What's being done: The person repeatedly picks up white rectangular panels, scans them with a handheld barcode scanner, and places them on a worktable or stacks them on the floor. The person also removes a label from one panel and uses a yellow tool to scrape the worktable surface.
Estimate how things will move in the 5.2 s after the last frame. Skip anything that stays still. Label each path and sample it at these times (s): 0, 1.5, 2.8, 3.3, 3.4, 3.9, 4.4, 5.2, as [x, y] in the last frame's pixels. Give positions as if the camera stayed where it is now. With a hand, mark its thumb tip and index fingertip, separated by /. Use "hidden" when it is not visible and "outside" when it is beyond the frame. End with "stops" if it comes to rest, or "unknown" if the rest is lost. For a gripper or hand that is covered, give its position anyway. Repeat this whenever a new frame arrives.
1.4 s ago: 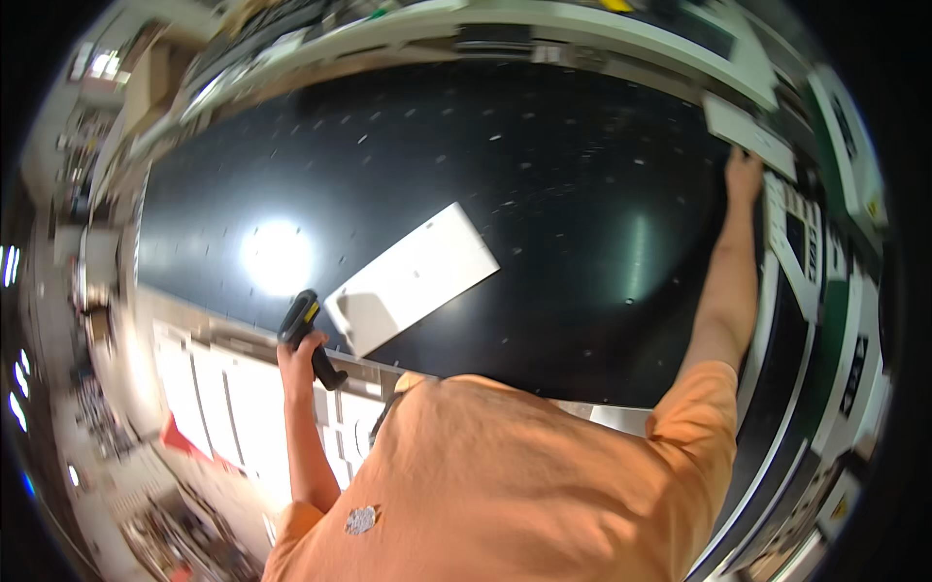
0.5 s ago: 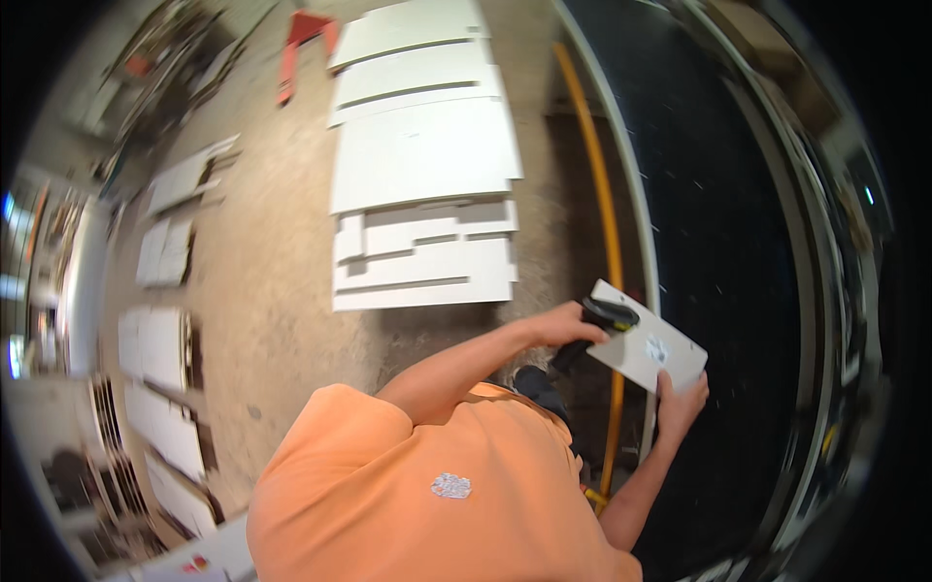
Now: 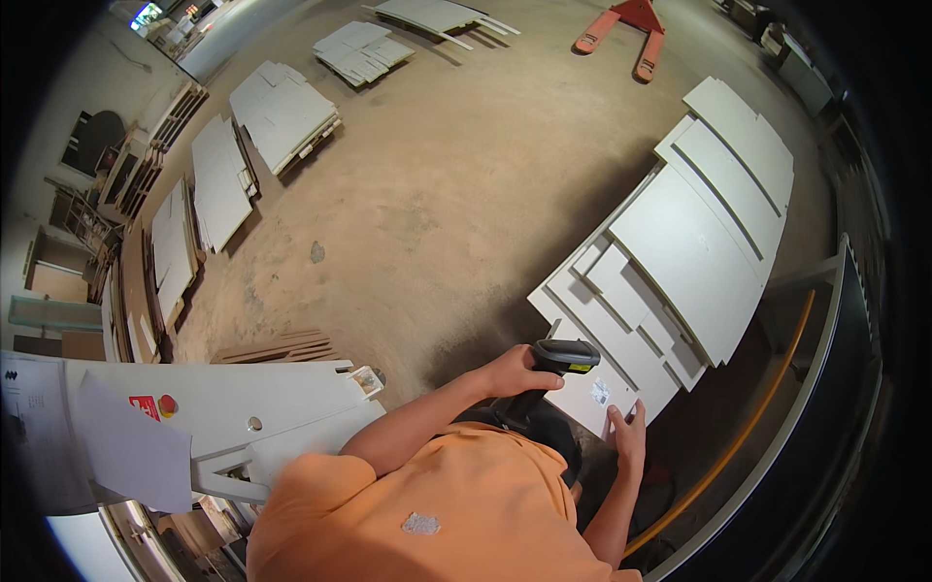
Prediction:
black handheld barcode scanner: [558, 364] [361, 34] [354, 9] [375, 8] [375, 8] [354, 13] outside [455, 29]
small white drilled panel: [594, 394] [380, 10] [382, 7] [362, 19] [362, 19] [362, 19] [362, 19] hidden
left hand: [559, 384]/[560, 376] [365, 31]/[369, 38] [356, 6]/[360, 7] [378, 4]/[379, 8] [378, 2]/[379, 5] [357, 8]/[357, 13] outside [445, 24]/[447, 30]
right hand: [613, 410]/[635, 401] [421, 32]/[420, 39] [404, 22]/[406, 24] [385, 42]/[386, 44] [385, 41]/[386, 43] [406, 23]/[409, 26] [414, 41]/[417, 45] [421, 119]/[422, 121]

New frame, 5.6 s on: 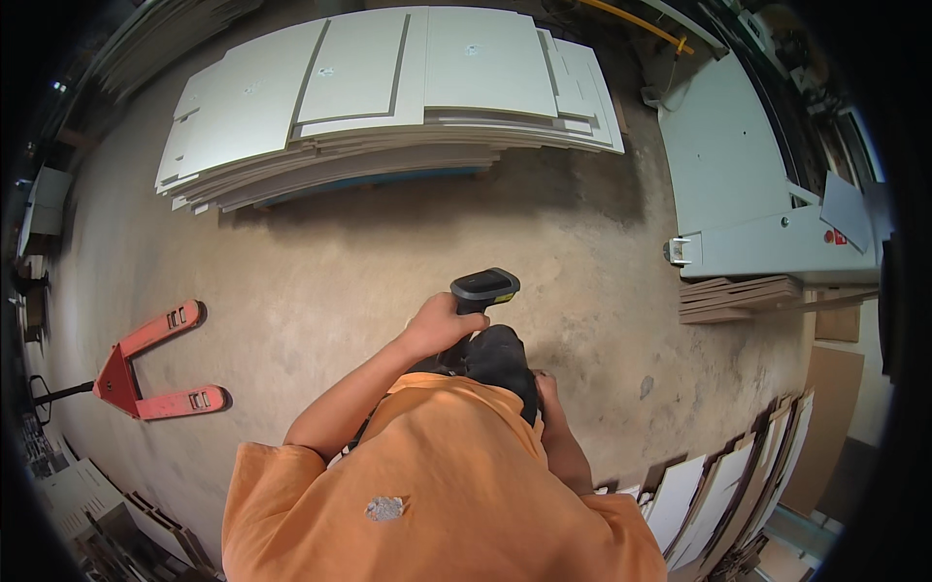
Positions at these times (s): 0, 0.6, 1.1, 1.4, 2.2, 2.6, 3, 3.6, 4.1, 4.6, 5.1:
black handheld barcode scanner: [482, 294] [387, 156] [273, 155] [275, 157] [334, 301] [337, 425] [316, 521] [316, 580] [367, 562] [317, 579] [356, 581]
large white labelled panel: [249, 96] [249, 96] [249, 96] [245, 96] [277, 156] [224, 282] [169, 447] [178, 564] [246, 580] outside outside
left hand: [483, 322]/[472, 323] [402, 158]/[404, 170] [281, 150]/[285, 160] [283, 152]/[287, 160] [341, 288]/[344, 294] [340, 420]/[343, 413] [320, 517]/[322, 510] [313, 578]/[319, 572] [363, 562]/[362, 556] [314, 579]/[310, 574] outside/[358, 575]
right hand: [533, 369]/[528, 371] [527, 194]/[525, 197] [456, 184]/[458, 187] [400, 162]/[405, 160] [379, 104]/[372, 114] [339, 168]/[331, 175] [206, 302]/[204, 309] [125, 436]/[130, 436] [181, 519]/[188, 514] [244, 570]/[245, 568] outside

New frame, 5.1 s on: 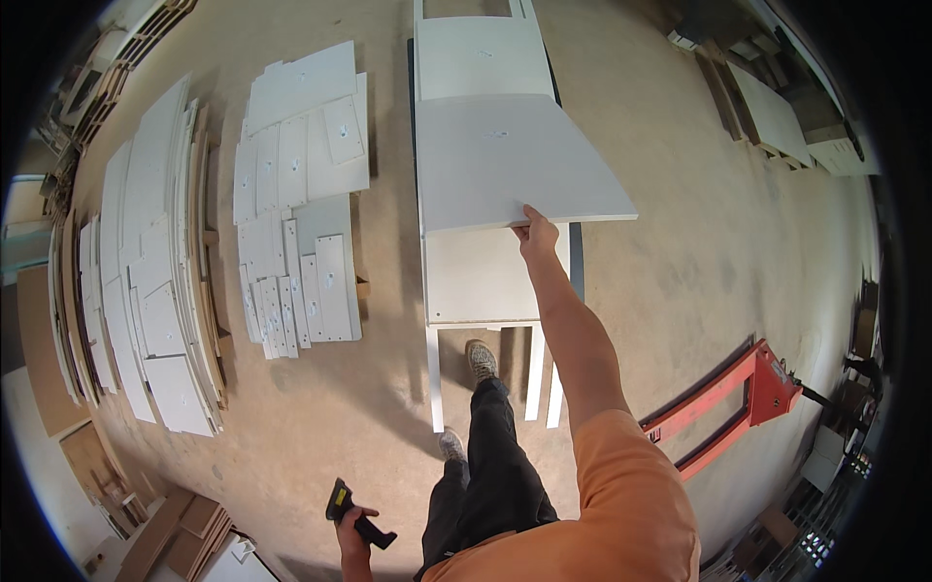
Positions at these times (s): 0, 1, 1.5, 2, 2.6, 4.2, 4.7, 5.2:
black handheld barcode scanner: [351, 512] outside outside outside outside outside [182, 560] [182, 489]
large white labelled panel: [510, 157] [493, 97] stops
large white labelled panel: outside outside outside outside outside outside [158, 543] [117, 391]
left hand: [356, 511]/[355, 499] outside outside outside outside outside [191, 570]/[183, 558] [184, 491]/[187, 490]
right hand: [525, 203]/[524, 201] [404, 509]/[397, 498] [345, 540]/[347, 541] outside outside outside/[289, 580] [215, 563]/[222, 550] [120, 379]/[123, 371]

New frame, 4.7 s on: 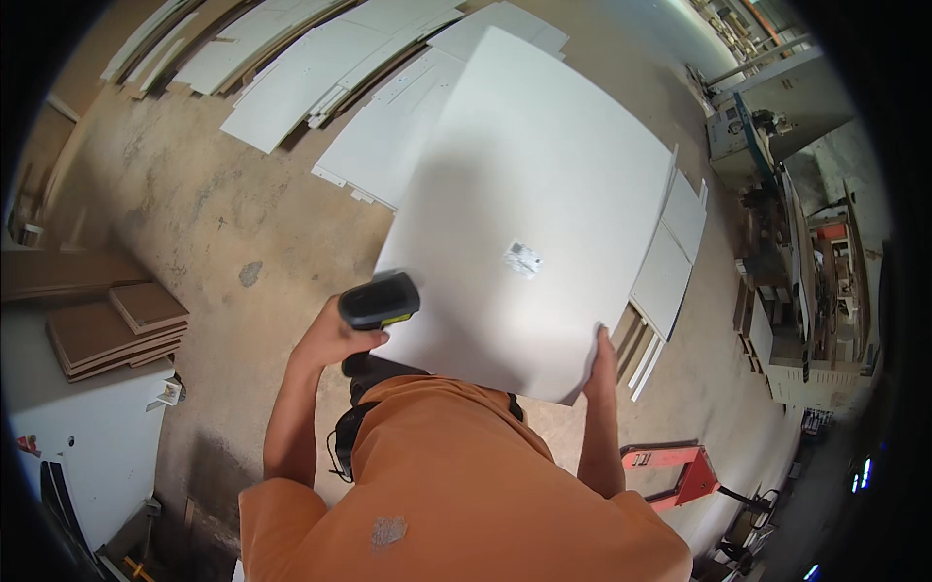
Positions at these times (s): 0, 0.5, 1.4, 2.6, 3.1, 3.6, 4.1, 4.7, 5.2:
black handheld barcode scanner: [377, 307] [398, 231] [421, 300] [382, 529] outside outside outside outside [254, 563]
large white labelled panel: [521, 233] [524, 104] [452, 96] hidden hidden hidden hidden hidden hidden
left hand: [386, 339]/[392, 307] [413, 235]/[407, 239] [437, 301]/[434, 313] [376, 524]/[391, 519] outside outside outside outside [250, 566]/[255, 558]
right hand: [605, 324]/[590, 320] [551, 113]/[548, 113] [470, 187]/[470, 189] [234, 400]/[236, 396] [236, 507]/[238, 505] [213, 532]/[212, 524] [186, 534]/[187, 530] outside outside

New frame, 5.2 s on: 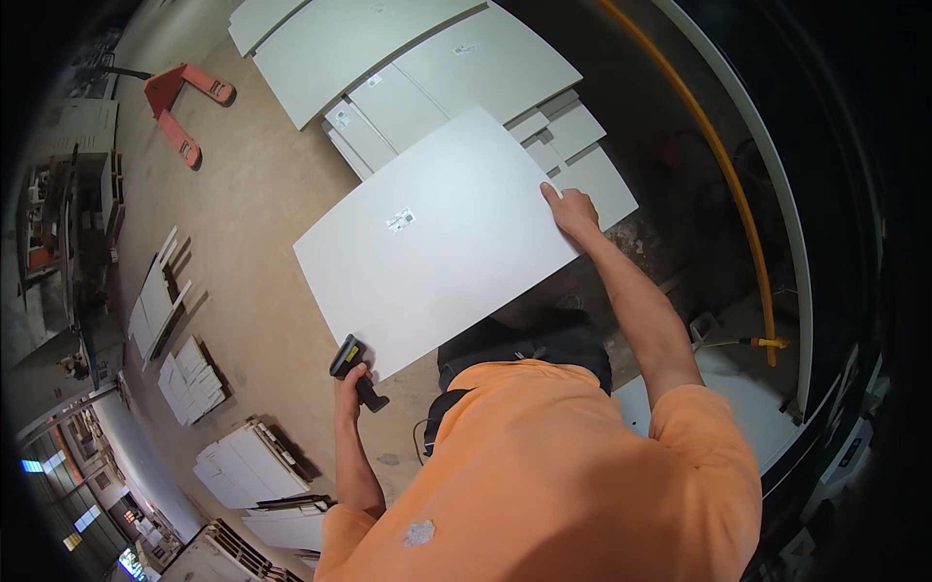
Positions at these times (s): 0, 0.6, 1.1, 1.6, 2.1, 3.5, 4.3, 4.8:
black handheld barcode scanner: [354, 367] [554, 228] [694, 108] [696, 85] [674, 81] [805, 148] stops
large white labelled panel: [427, 236] [727, 242] [767, 164] [734, 54] [716, 47] [796, 91] stops
yellow air blow gun: [766, 343] [766, 343] [766, 343] [758, 340] [787, 396] hidden hidden hidden
left hand: [364, 364]/[365, 360] [563, 236]/[562, 241] [694, 110]/[691, 127] [696, 85]/[689, 92] [675, 83]/[666, 86] [808, 160]/[785, 131] unknown
right hand: [550, 188]/[568, 202] [768, 369]/[751, 366] [766, 284]/[754, 292] [742, 331]/[737, 339] [780, 403]/[773, 391] unknown

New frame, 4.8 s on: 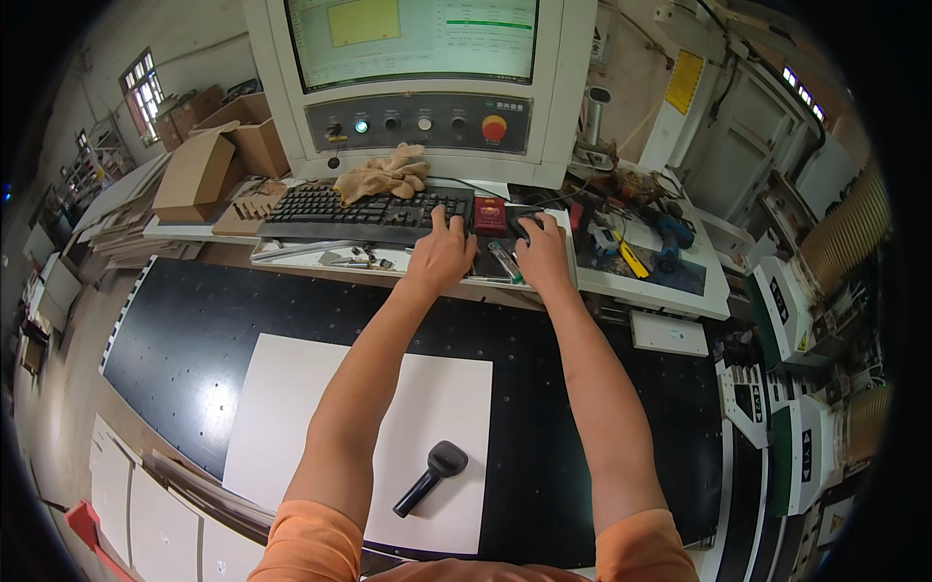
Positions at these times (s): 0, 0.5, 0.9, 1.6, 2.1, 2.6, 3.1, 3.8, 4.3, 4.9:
black handheld barcode scanner: [437, 471] [437, 471] [437, 471] [427, 458] [503, 462] [526, 509] [336, 492] [335, 485] [353, 482] outside
small white drilled panel: [668, 333] [668, 333] [668, 333] [671, 348] [672, 482] [530, 500] [383, 492] [387, 484] [399, 478] outside
large white labelled panel: [364, 439] [364, 439] [364, 439] [378, 436] [432, 453] [544, 476] [644, 437] [701, 394] [681, 398] [646, 559]
left hand: [473, 239]/[457, 223] [473, 238]/[457, 217] [477, 236]/[457, 224] [435, 474]/[408, 474] [511, 479]/[483, 480] [531, 528]/[531, 513] [336, 486]/[345, 489] [326, 479]/[338, 489] [351, 477]/[358, 477] outside
right hand: [522, 242]/[524, 221] [521, 241]/[523, 221] [535, 229]/[549, 207] [634, 382]/[652, 365] [652, 517]/[689, 502] [549, 562]/[580, 522] [577, 491]/[602, 469] [685, 429]/[690, 420] [689, 422]/[693, 414] [467, 577]/[461, 563]

